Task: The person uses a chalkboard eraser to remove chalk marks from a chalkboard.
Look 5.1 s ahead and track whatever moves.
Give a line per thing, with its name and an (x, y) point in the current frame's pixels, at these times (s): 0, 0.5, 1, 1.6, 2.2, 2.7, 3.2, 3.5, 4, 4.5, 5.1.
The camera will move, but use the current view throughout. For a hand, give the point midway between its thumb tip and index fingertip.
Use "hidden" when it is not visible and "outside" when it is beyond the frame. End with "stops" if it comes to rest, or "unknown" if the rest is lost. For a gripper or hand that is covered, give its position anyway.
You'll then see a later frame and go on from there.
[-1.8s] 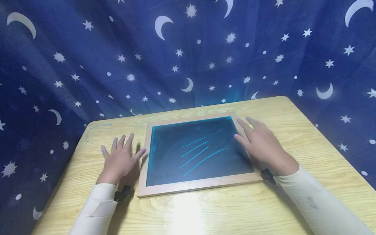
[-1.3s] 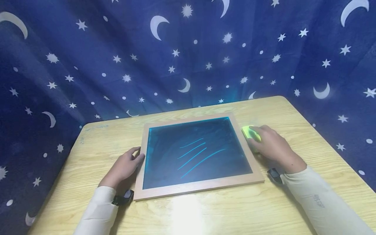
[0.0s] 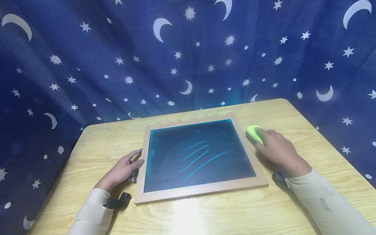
yellow-green chalkboard eraser: (256, 135) (247, 137) (243, 145) (241, 148) (239, 148) (234, 150) (226, 153) (221, 157) (217, 161) stops
right hand: (259, 135) (251, 138) (246, 145) (245, 150) (242, 152) (237, 153) (230, 157) (226, 161) (221, 165) stops

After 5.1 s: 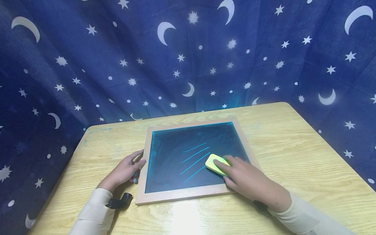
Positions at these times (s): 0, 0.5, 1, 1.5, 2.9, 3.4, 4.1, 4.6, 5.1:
yellow-green chalkboard eraser: (217, 164) (222, 161) (228, 155) (233, 152) (214, 164) (208, 172) (216, 163) (224, 157) (222, 158)
right hand: (221, 169) (225, 164) (231, 159) (235, 157) (218, 170) (212, 180) (220, 169) (228, 164) (226, 164)

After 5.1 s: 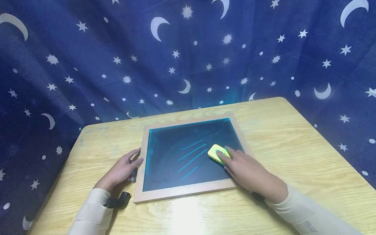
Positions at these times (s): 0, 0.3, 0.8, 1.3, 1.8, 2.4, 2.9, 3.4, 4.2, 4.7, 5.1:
yellow-green chalkboard eraser: (219, 155) (214, 157) (206, 163) (198, 169) (189, 174) (195, 170) (205, 160) (214, 151) (218, 145) (209, 152) (200, 161)
right hand: (223, 161) (217, 164) (209, 170) (201, 176) (192, 181) (197, 176) (209, 165) (218, 157) (221, 150) (213, 156) (204, 167)

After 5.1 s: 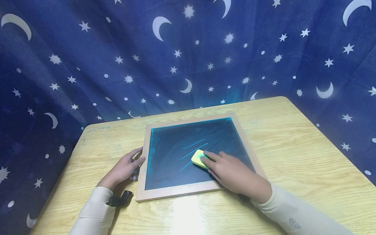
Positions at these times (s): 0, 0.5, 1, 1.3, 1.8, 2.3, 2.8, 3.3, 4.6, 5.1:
yellow-green chalkboard eraser: (202, 160) (197, 169) (202, 160) (209, 153) (213, 148) (208, 153) (198, 166) (198, 166) (214, 148) (200, 156)
right hand: (206, 166) (200, 177) (206, 167) (212, 160) (216, 155) (210, 161) (201, 175) (203, 175) (218, 156) (205, 166)

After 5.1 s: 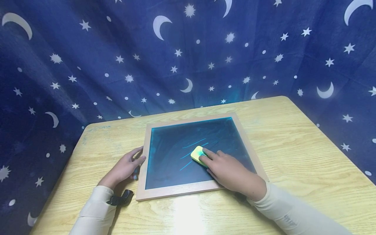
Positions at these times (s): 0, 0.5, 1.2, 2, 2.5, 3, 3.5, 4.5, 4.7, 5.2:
yellow-green chalkboard eraser: (201, 156) (187, 166) (182, 170) (193, 159) (209, 146) (215, 141) (211, 146) (184, 173) (186, 171) (199, 152)
right hand: (205, 166) (191, 177) (187, 178) (198, 166) (213, 152) (221, 146) (216, 153) (190, 183) (192, 181) (204, 161)

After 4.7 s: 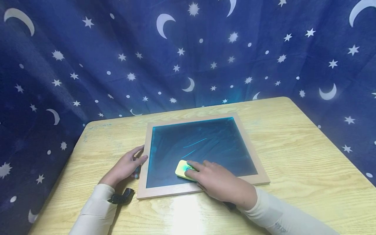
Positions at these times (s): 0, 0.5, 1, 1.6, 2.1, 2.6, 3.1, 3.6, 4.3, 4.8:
yellow-green chalkboard eraser: (187, 170) (200, 152) (223, 139) (223, 141) (201, 149) (187, 161) (180, 169) (185, 159) (210, 140) (216, 136)
right hand: (193, 180) (206, 161) (228, 147) (226, 148) (205, 158) (191, 171) (184, 178) (189, 168) (214, 147) (221, 143)

